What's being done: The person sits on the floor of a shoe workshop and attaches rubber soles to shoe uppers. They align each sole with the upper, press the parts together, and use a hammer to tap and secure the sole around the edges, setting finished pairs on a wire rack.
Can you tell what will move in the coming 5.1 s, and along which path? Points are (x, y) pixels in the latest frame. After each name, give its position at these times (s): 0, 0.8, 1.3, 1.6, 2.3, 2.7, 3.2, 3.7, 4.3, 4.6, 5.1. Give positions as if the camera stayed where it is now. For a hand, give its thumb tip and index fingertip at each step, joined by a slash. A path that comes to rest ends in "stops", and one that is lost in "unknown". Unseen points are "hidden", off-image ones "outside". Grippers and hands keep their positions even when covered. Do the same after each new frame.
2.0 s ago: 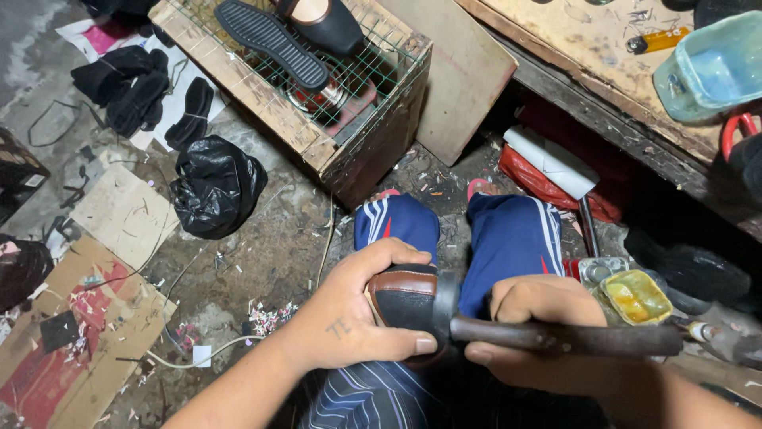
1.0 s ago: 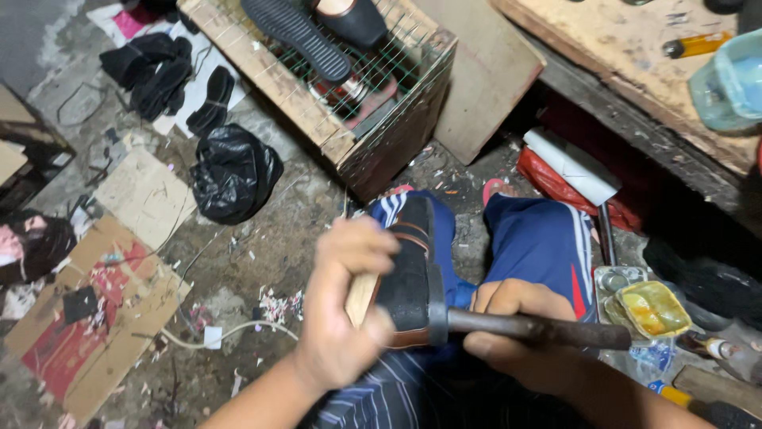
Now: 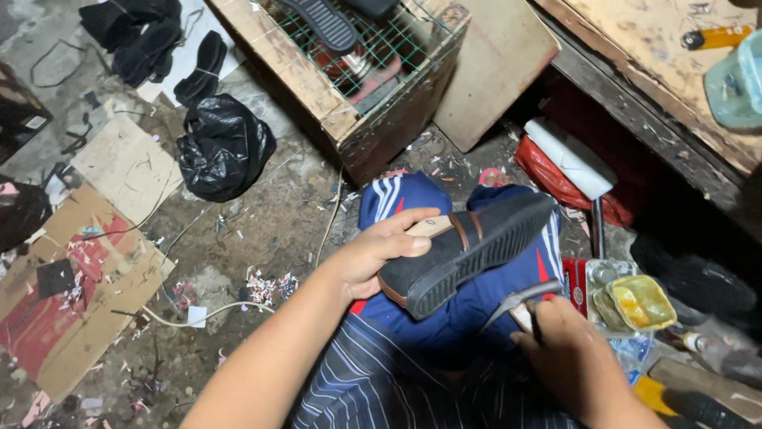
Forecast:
black shoe with brown strap on a wooden last: (467, 250) (456, 222) (459, 214) (459, 215) (473, 246) (483, 242) (482, 241) (502, 255) (576, 310) (591, 312) (498, 258)
cobbler's hammer: (524, 307) (546, 278) (546, 278) (546, 278) (540, 343) (458, 298) (483, 293) (598, 226) (740, 403) (744, 399) (607, 320)
left hand: (422, 243)/(441, 214) (414, 273)/(412, 219) (416, 260)/(413, 215) (414, 256)/(410, 216) (406, 270)/(405, 234) (411, 255)/(411, 226) (415, 261)/(413, 229) (485, 335)/(479, 226) (556, 366)/(595, 298) (573, 380)/(598, 305) (481, 262)/(490, 244)
right hand: (511, 332)/(534, 313) (428, 268)/(429, 242) (426, 256)/(430, 234) (423, 255)/(430, 230) (540, 369)/(545, 328) (445, 296)/(455, 298) (478, 281)/(484, 262) (556, 226)/(546, 201) (637, 394)/(679, 391) (641, 383)/(665, 382) (536, 319)/(540, 323)

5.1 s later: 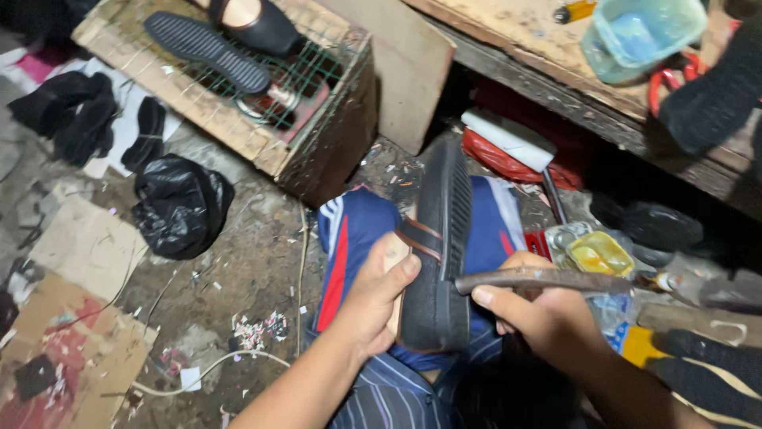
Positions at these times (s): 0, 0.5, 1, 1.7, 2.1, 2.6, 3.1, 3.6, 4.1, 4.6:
black shoe with brown strap on a wooden last: (433, 248) (366, 212) (369, 210) (364, 215) (350, 249) (354, 252) (368, 259) (378, 278) stops
cobbler's hammer: (542, 280) (470, 257) (454, 231) (450, 269) (448, 256) (438, 264) (389, 221) (445, 252) (439, 259) (441, 240)
left hand: (415, 256)/(427, 237) (372, 241)/(342, 202) (376, 245)/(340, 204) (332, 250)/(330, 202) (280, 174)/(327, 186) (290, 175)/(331, 185) (322, 179)/(355, 192) (332, 189)/(374, 201) (344, 190)/(380, 203) (350, 189)/(386, 202)
right hand: (484, 296)/(489, 298) (420, 272)/(434, 273) (414, 250)/(427, 255) (411, 309)/(426, 263) (415, 274)/(416, 263) (400, 275)/(412, 270) (389, 273)/(399, 257) (407, 284)/(424, 272) (397, 283)/(414, 272) (399, 264)/(421, 254)

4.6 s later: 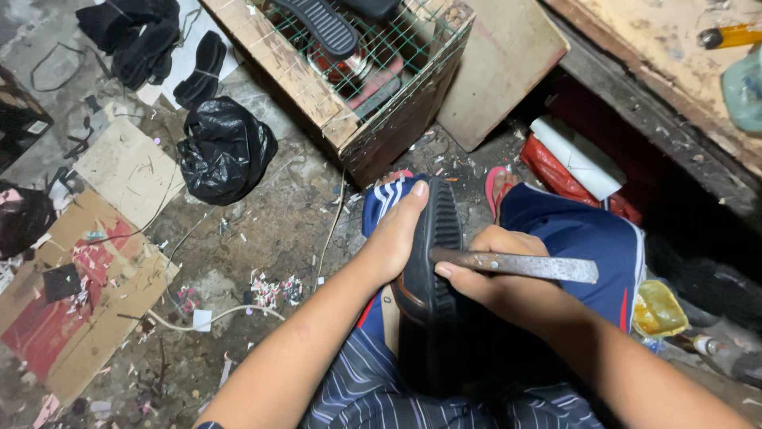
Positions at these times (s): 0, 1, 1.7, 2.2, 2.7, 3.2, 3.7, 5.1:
black shoe with brown strap on a wooden last: (426, 284) (428, 270) (425, 272) (431, 270) (449, 287) (482, 300) (456, 304) (401, 222)
cobbler's hammer: (512, 265) (516, 218) (515, 226) (523, 200) (572, 267) (626, 319) (598, 343) (517, 340)
left hand: (418, 184)/(450, 205) (422, 182)/(448, 199) (409, 178)/(438, 204) (422, 174)/(440, 194) (437, 204)/(476, 215) (513, 360)/(489, 245) (483, 337)/(467, 261) (406, 221)/(416, 211)
right hand: (450, 274)/(476, 269) (451, 237)/(480, 235) (460, 236)/(469, 238) (471, 213)/(479, 215) (494, 274)/(515, 269) (547, 337)/(563, 334) (513, 337)/(538, 336) (452, 335)/(476, 337)

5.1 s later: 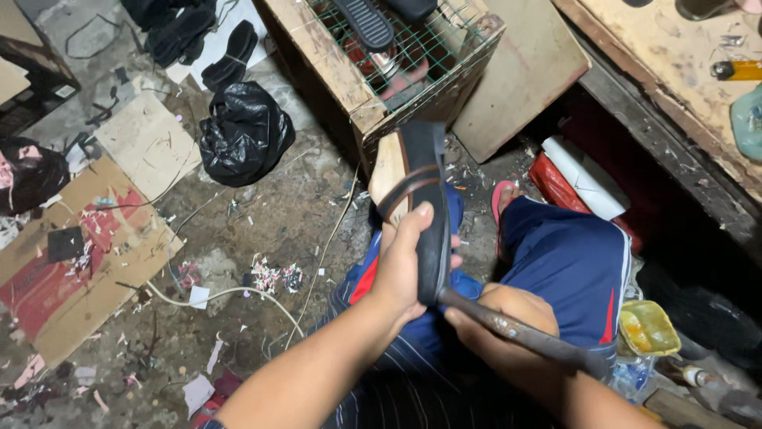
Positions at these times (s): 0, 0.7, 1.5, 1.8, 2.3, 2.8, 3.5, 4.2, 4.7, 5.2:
black shoe with brown strap on a wooden last: (417, 209) (424, 219) (476, 244) (479, 247) (474, 244) (479, 242) (502, 237) (500, 230) (515, 229) (517, 235)
cobbler's hammer: (518, 331) (546, 273) (574, 304) (628, 296) (573, 236) (555, 209) (712, 419) (601, 250) outside (521, 263)
left hand: (423, 207)/(431, 202) (429, 241)/(430, 214) (436, 186)/(438, 163) (444, 192)/(440, 172) (450, 194)/(443, 175) (448, 193)/(440, 170) (448, 228)/(432, 208) (461, 211)/(445, 184) stops
right hand: (455, 322)/(478, 326) (470, 276)/(484, 281) (551, 310)/(571, 286) (580, 304)/(585, 302) (522, 256)/(530, 256) (518, 238)/(520, 234) (603, 344)/(599, 328) (558, 313)/(564, 306) (565, 323)/(572, 323) (527, 310)/(547, 304)

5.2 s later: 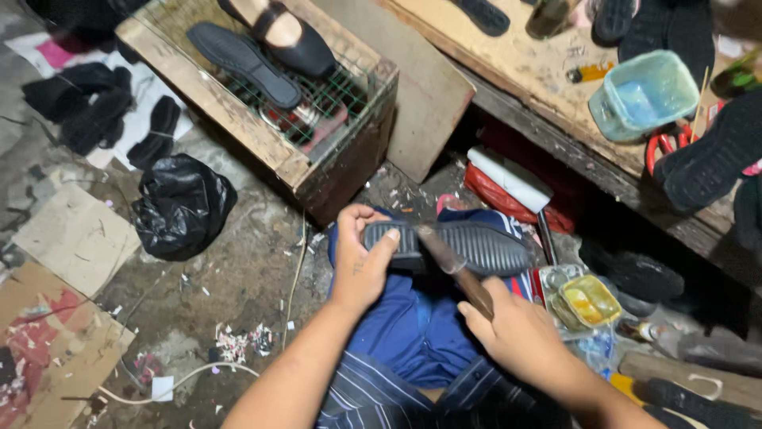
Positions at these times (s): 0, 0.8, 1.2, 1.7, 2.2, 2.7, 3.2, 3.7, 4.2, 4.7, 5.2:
black shoe with brown strap on a wooden last: (446, 248) (447, 246) (444, 245) (462, 243) (461, 250) (458, 251) (461, 252) (457, 245) (461, 247) (451, 241) (413, 296)
cobbler's hammer: (458, 272) (682, 276) (636, 270) (736, 267) (623, 279) (590, 264) (748, 424) (523, 286) (755, 354) (579, 252) (548, 328)
left hand: (391, 237)/(374, 215) (405, 273)/(386, 225) (404, 271)/(385, 224) (422, 245)/(426, 221) (423, 241)/(425, 227) (417, 244)/(425, 227) (423, 243)/(425, 230) (423, 237)/(427, 225) (418, 243)/(426, 227) (398, 268)/(398, 218) (381, 237)/(385, 220)
right hand: (472, 315)/(490, 304) (562, 329)/(581, 285) (476, 318)/(485, 300) (605, 341)/(600, 328) (544, 314)/(540, 321) (579, 326)/(576, 333) (566, 351)/(567, 349) (534, 340)/(546, 337) (539, 334)/(541, 311) (537, 267)/(551, 232) (522, 349)/(523, 303)

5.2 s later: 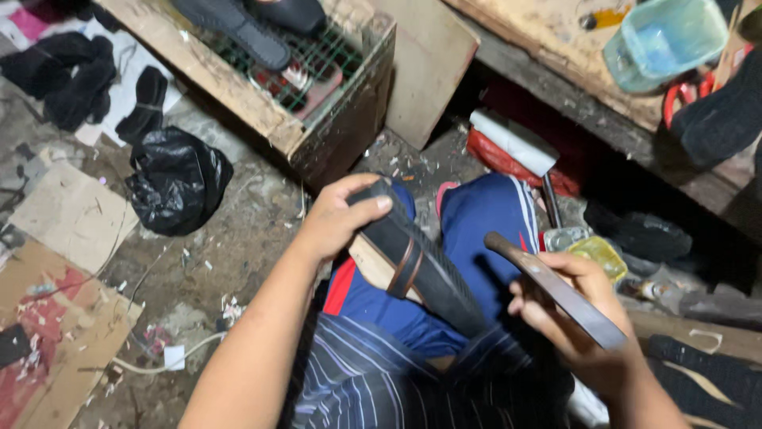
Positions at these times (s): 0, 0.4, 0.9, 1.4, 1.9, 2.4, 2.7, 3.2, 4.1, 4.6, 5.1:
black shoe with brown strap on a wooden last: (414, 262) (403, 271) (393, 261) (394, 255) (401, 258) (415, 276) (434, 284) (420, 237) (404, 222) (403, 226) (404, 250)
cobbler's hammer: (554, 290) (508, 277) (477, 244) (452, 221) (469, 174) (549, 268) (571, 335) (581, 305) (547, 205) (578, 277) (578, 291)
left hand: (380, 202)/(384, 185) (389, 213)/(393, 207) (390, 204)/(391, 203) (391, 185)/(392, 202) (395, 184)/(394, 200) (430, 286)/(407, 223) (464, 303)/(433, 236) (441, 269)/(419, 188) (419, 260)/(424, 175) (411, 268)/(438, 191) (413, 287)/(440, 211)
right hand: (527, 311)/(528, 266) (474, 297)/(470, 289) (443, 259)/(445, 258) (425, 243)/(436, 236) (430, 206)/(436, 211) (482, 285)/(491, 271) (486, 308)/(506, 296) (489, 276)/(519, 262) (538, 231)/(547, 179) (506, 279)/(496, 220) (494, 293)/(471, 245)

